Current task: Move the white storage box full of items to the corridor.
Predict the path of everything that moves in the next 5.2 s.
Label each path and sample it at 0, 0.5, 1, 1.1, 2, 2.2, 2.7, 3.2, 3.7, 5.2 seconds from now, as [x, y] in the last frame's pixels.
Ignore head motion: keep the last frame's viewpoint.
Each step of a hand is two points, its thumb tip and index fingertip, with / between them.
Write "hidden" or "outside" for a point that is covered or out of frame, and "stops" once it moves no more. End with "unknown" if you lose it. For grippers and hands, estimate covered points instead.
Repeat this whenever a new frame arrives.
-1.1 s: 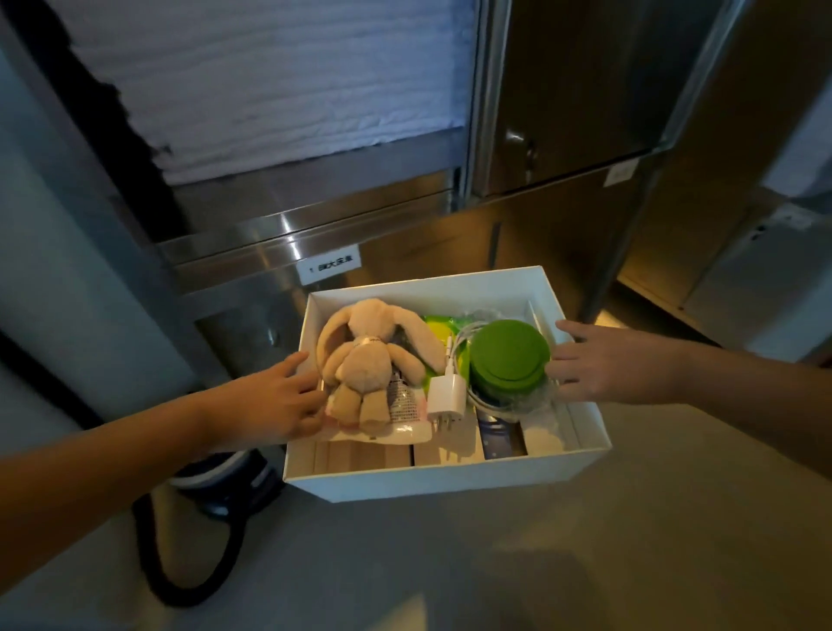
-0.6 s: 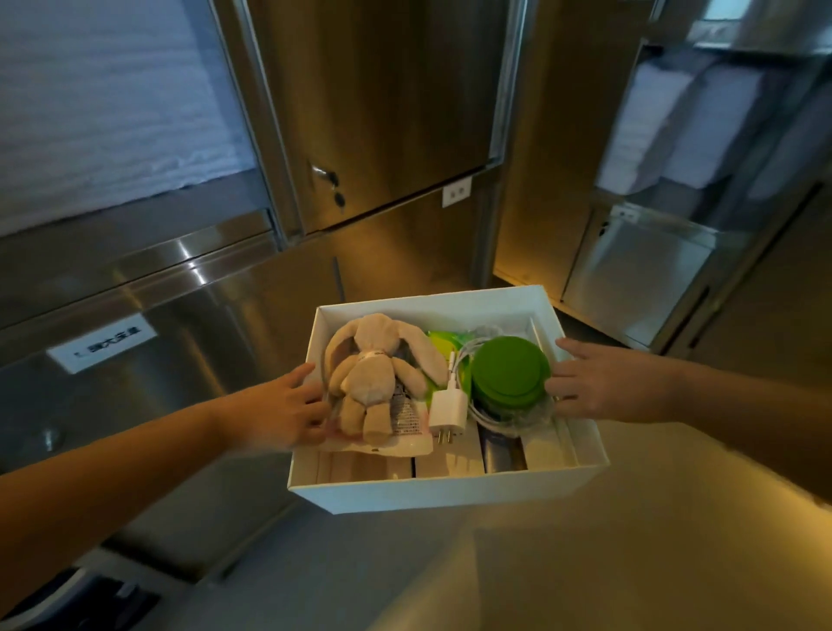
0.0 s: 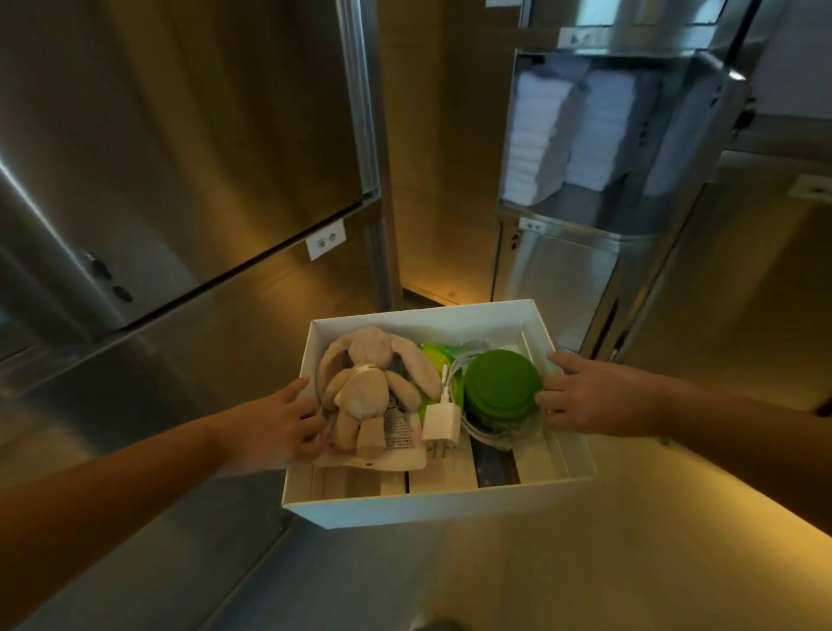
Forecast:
white storage box full of items: [434, 411] [480, 310] [514, 257] [511, 250] [472, 197] [467, 194] [453, 172] [432, 175] [401, 161] [364, 252]
left hand: [265, 477]/[326, 451] [345, 338]/[385, 328] [405, 287]/[440, 274] [407, 279]/[441, 267] [404, 225]/[419, 219] [403, 222]/[414, 221] [402, 206]/[413, 198] [393, 200]/[402, 197] [362, 182]/[372, 182] [337, 277]/[343, 274]
right hand: [602, 421]/[566, 427] [602, 319]/[574, 321] [600, 251]/[573, 261] [592, 243]/[569, 253] [537, 182]/[527, 185] [529, 177]/[519, 180] [492, 156]/[482, 167] [467, 158]/[460, 167] [436, 146]/[430, 153] [389, 236]/[386, 241]

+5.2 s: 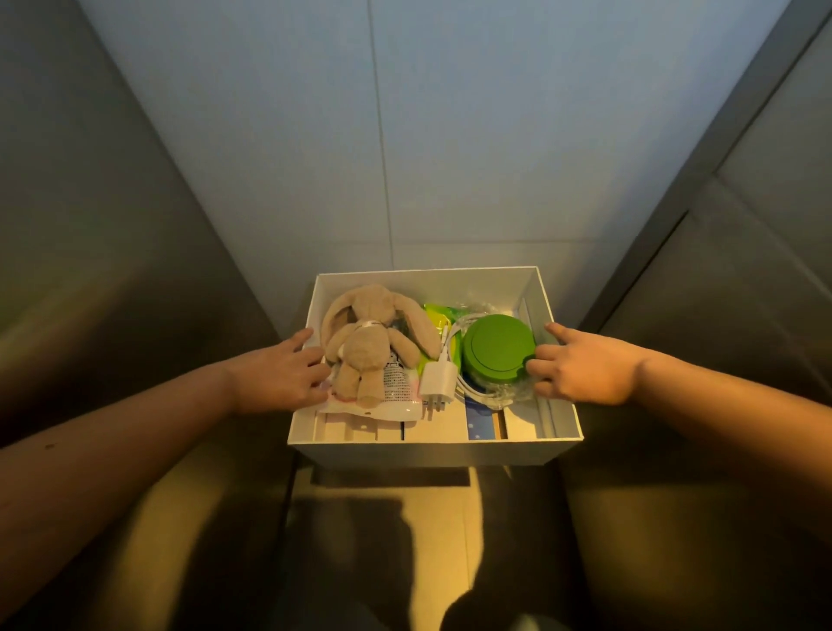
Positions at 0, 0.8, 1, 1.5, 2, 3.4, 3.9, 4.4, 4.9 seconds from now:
white storage box full of items: [433, 366] [426, 435] [424, 446] [426, 445] [424, 445] [422, 452] stops
left hand: [286, 386]/[328, 381] [339, 440]/[362, 436] [342, 447]/[366, 442] [346, 457]/[369, 450] [349, 460]/[368, 454] [402, 484]/[399, 452] [406, 486]/[404, 447] [408, 482]/[400, 453] [404, 485]/[404, 443]
right hand: [554, 375]/[539, 376] [496, 448]/[487, 444] [490, 458]/[479, 454] [491, 454]/[480, 451] [490, 455]/[474, 447] [445, 488]/[444, 446] [447, 487]/[447, 441] stops

